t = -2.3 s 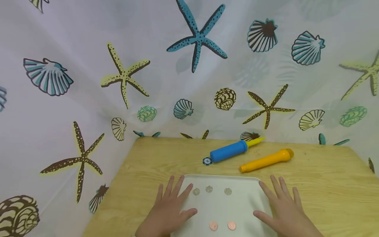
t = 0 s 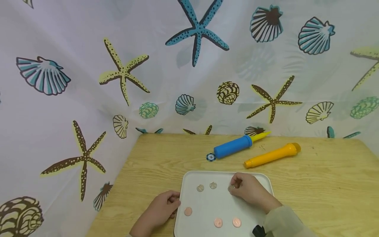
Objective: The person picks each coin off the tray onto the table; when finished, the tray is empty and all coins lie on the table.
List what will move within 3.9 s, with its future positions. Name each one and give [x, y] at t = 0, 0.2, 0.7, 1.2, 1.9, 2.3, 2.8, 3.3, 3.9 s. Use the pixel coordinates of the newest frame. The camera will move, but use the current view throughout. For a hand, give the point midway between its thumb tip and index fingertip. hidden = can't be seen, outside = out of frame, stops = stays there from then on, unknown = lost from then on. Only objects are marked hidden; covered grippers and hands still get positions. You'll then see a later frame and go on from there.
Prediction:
silver coin: [231, 188] [231, 188] [238, 183] [258, 179] [280, 182] [277, 183] [277, 183] [276, 182] hidden
right hand: [216, 180] [217, 179] [223, 174] [241, 172] [260, 174] [259, 175] [259, 175] [258, 175] [247, 171]

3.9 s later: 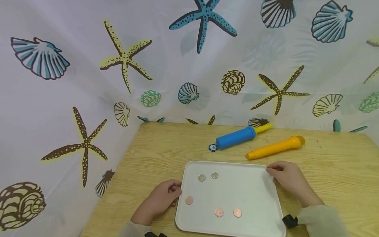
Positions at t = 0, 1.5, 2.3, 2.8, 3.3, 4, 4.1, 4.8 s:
silver coin: [214, 176] [214, 175] [215, 175] [217, 174] [223, 174] [237, 173] [240, 172] [260, 173]
right hand: [249, 164] [202, 169] [203, 169] [205, 167] [210, 166] [224, 164] [226, 164] [244, 164]

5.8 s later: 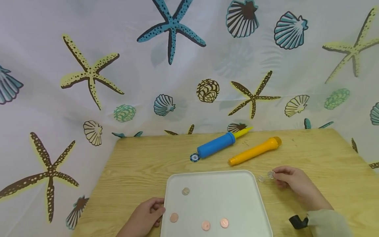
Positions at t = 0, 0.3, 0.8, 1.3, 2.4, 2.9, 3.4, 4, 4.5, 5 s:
right hand: [253, 167] [259, 169] [259, 169] [259, 169] [207, 171] [185, 179] [179, 183] stops

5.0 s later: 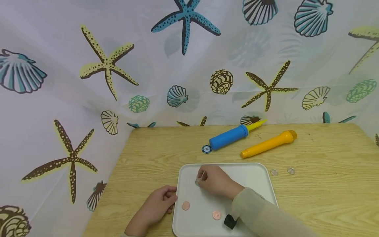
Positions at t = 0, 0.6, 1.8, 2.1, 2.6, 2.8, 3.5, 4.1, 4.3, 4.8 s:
silver coin: [198, 181] [210, 178] [271, 164] [285, 163] [301, 167] [305, 166] stops
right hand: [187, 175] [198, 170] [253, 156] [265, 156] [280, 160] [284, 160] [280, 157] [243, 172] [231, 183] [221, 195]

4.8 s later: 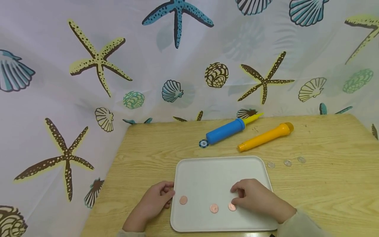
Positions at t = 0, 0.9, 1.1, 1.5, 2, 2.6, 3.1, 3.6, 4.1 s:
copper coin: [232, 207] [232, 205] [233, 203] [235, 198] [258, 186] [279, 183] stops
right hand: [217, 189] [219, 196] [219, 195] [219, 189] [240, 177] [259, 174] [257, 175] [248, 174] [211, 196]

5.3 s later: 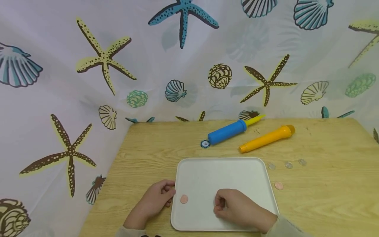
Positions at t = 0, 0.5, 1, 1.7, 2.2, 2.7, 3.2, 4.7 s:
copper coin: [216, 209] [221, 207] [238, 200] [276, 186] [293, 184] stops
right hand: [204, 201] [207, 198] [222, 190] [255, 177] [271, 174] [271, 173] [230, 178] [173, 191]

